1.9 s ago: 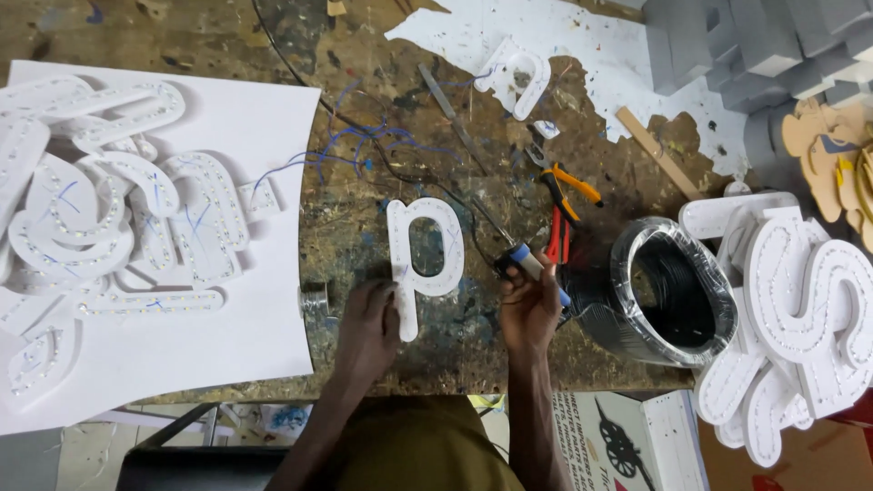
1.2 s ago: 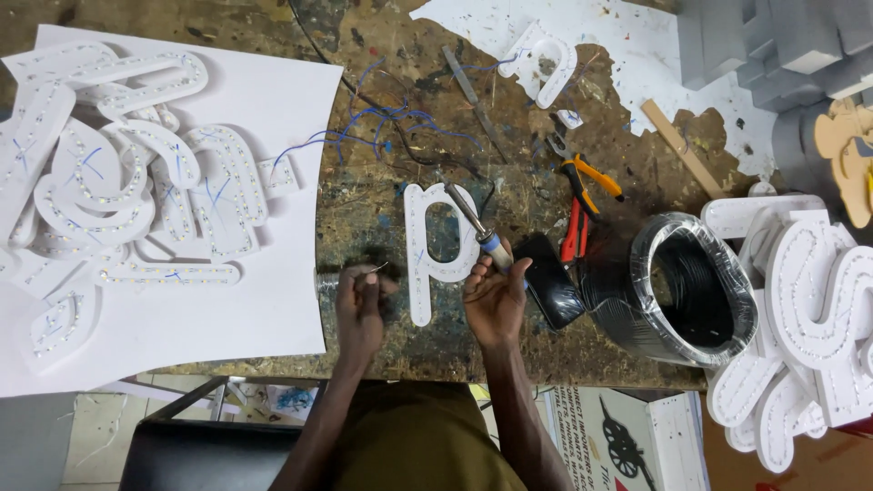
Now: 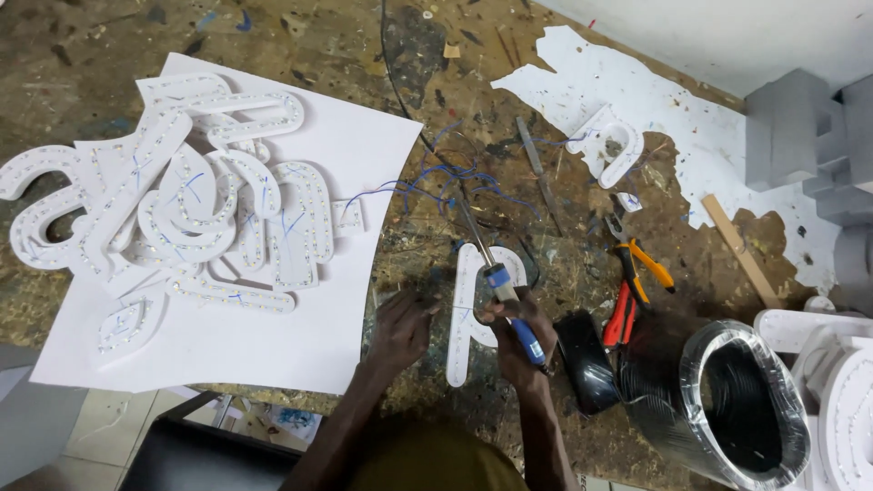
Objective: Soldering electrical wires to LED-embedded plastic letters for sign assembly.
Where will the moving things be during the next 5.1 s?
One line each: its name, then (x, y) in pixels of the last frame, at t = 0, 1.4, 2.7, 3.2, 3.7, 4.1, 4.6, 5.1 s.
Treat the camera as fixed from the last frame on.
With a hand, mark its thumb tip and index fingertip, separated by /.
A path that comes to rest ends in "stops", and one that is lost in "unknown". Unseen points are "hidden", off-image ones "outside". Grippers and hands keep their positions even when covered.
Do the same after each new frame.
blue-handled soldering iron: (498, 277) (499, 272) (536, 324) (533, 322) (532, 321) (534, 321) (529, 324) (527, 331)
solder wire on small spool: hidden (410, 295) (387, 292) stops
left hand: (430, 302)/(443, 302) (471, 301)/(483, 300) (443, 293)/(450, 283) (446, 299)/(445, 298) (454, 308)/(455, 313) (448, 308)/(457, 303) (453, 303)/(456, 300) (455, 302)/(458, 300)
right hand: (487, 310)/(489, 314) (483, 300)/(489, 298) (572, 323)/(552, 320) (570, 320)/(562, 325) (568, 319)/(547, 318) (570, 321)/(551, 320) (564, 324)/(551, 323) (563, 334)/(558, 335)

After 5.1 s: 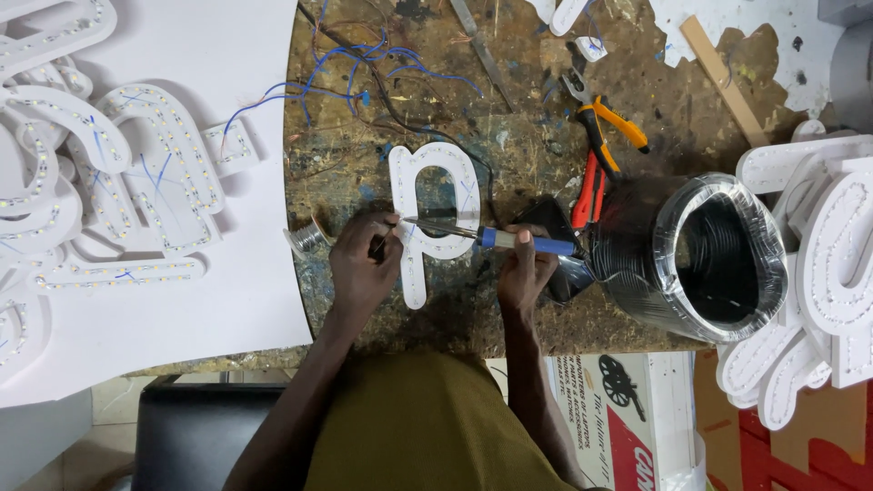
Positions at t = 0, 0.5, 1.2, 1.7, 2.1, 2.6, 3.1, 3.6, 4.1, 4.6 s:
blue-handled soldering iron: (488, 237) (488, 235) (489, 234) (491, 236) (493, 233) (492, 233) (491, 232) (492, 230) (492, 229) (511, 225)
right hand: (528, 233)/(523, 234) (527, 231)/(517, 233) (528, 231)/(520, 232) (533, 227)/(534, 236) (532, 228)/(514, 231) (529, 228)/(515, 231) (532, 227)/(522, 232) (533, 223)/(513, 225) (533, 224)/(513, 226) (547, 221)/(527, 220)

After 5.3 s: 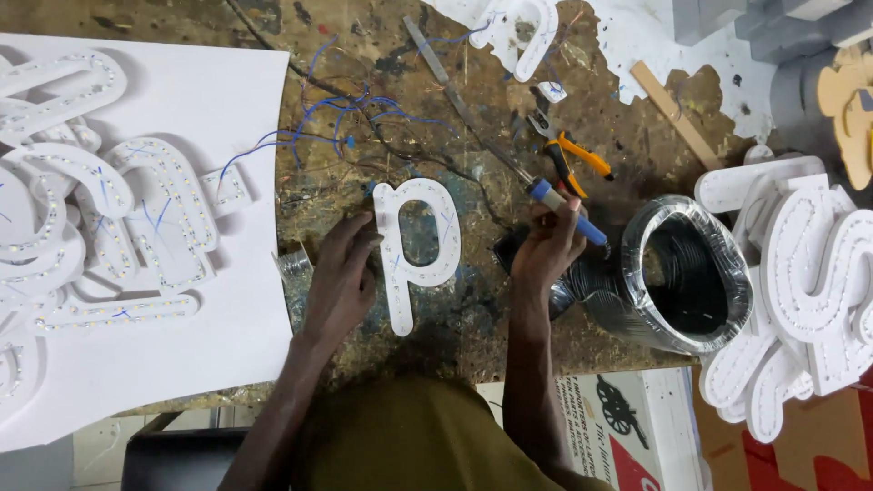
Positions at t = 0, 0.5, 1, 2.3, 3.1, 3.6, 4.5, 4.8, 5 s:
blue-handled soldering iron: (543, 192) (538, 221) (551, 207) (500, 252) (492, 269) stops
white LED letter p: (413, 245) (422, 252) (417, 243) (399, 233) (399, 229) stops
short blue wire: hidden hidden (461, 106) (347, 244) (355, 233) (356, 227) (356, 222) stops
left hand: (366, 254)/(376, 240) (389, 270)/(395, 253) (447, 157)/(457, 152) (402, 263)/(405, 268) stops
right hand: (573, 202)/(563, 205) (571, 234)/(554, 220) (582, 226)/(564, 210) (541, 254)/(521, 246) (531, 256)/(515, 266) (530, 256)/(510, 264) (533, 259)/(517, 263) stops

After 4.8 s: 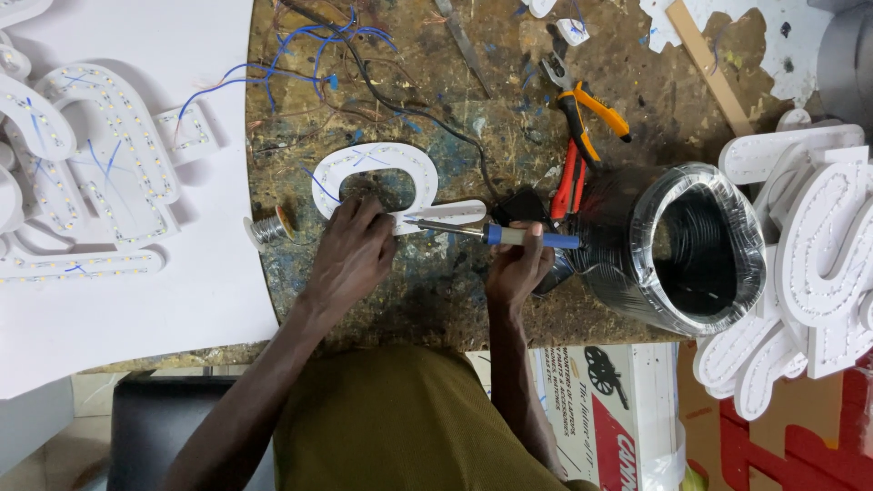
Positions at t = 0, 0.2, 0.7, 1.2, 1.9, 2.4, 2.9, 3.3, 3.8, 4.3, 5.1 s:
blue-handled soldering iron: (494, 235) (494, 235) (494, 234) (511, 229) (517, 198) (528, 198) (503, 230) (491, 244) stops
short blue wire: (326, 191) (329, 190) (329, 187) (323, 189) (370, 205) stops
thin reddish-brown wire: hidden hidden hidden hidden hidden (373, 1) (370, 235) hidden hidden hidden hidden
left hand: (391, 229)/(386, 239) (391, 229)/(387, 238) (393, 228)/(390, 230) (393, 230)/(391, 230) (393, 124)/(399, 114) outside (383, 244)/(383, 251) (390, 237)/(386, 239) stops
right hand: (537, 229)/(520, 230) (537, 227)/(517, 226) (540, 228)/(527, 237) (552, 229)/(534, 225) (555, 212)/(537, 198) (566, 214)/(542, 200) (545, 232)/(527, 233) (536, 238)/(516, 248) (531, 238)/(521, 252) (533, 235)/(517, 253) (531, 235)/(525, 250)

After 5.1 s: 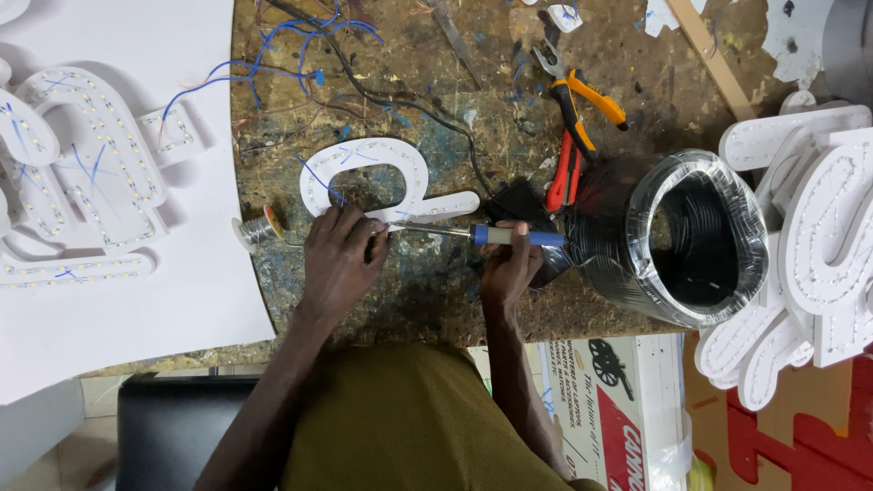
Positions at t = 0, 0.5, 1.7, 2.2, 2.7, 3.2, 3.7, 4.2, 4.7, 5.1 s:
blue-handled soldering iron: (482, 235) (482, 235) (489, 234) (489, 232) (488, 232) (505, 216) (585, 186) (607, 157) (601, 134) (552, 130)
white LED letter p: (374, 185) (374, 185) (374, 185) (374, 185) (374, 185) (375, 213) (446, 244) (534, 10) outside (468, 3)
short blue wire: (323, 184) (323, 184) (323, 184) (323, 184) (323, 184) (331, 244) (399, 281) outside outside (441, 3)
thin reddish-brown wire: hidden hidden hidden hidden hidden (361, 226) (378, 236) (489, 38) outside hidden
left hand: (385, 228)/(378, 232) (384, 231)/(375, 233) (383, 231)/(374, 238) (381, 233)/(375, 238) (381, 232)/(375, 237) (363, 242)/(360, 222) (388, 278)/(373, 266) (485, 80)/(486, 71) (460, 50)/(469, 21) (377, 98)/(373, 65)
right hand: (525, 227)/(520, 242) (527, 228)/(511, 235) (534, 228)/(510, 225) (532, 226)/(509, 221) (535, 227)/(509, 222) (546, 225)/(519, 211) (603, 232)/(603, 191) (591, 195)/(614, 167) (581, 171)/(599, 148) (528, 173)/(539, 147)

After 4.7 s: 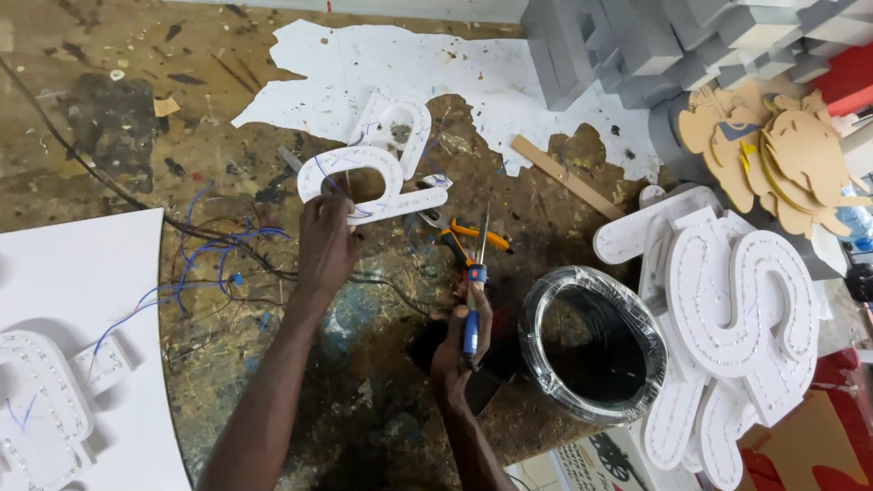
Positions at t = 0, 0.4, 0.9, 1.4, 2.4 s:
blue-handled soldering iron: (476, 276) (429, 287) (229, 387) (95, 432) (291, 373)
short blue wire: (329, 181) (331, 202) stops
curvy white LED letter: outside outside outside outside (244, 259)
left hand: (354, 229)/(352, 213) (275, 297)/(267, 274) (94, 462)/(84, 457) outside (290, 422)/(274, 383)
right hand: (468, 310)/(480, 286) (418, 326)/(424, 301) (248, 426)/(229, 408) (135, 463)/(97, 469) (263, 420)/(289, 378)

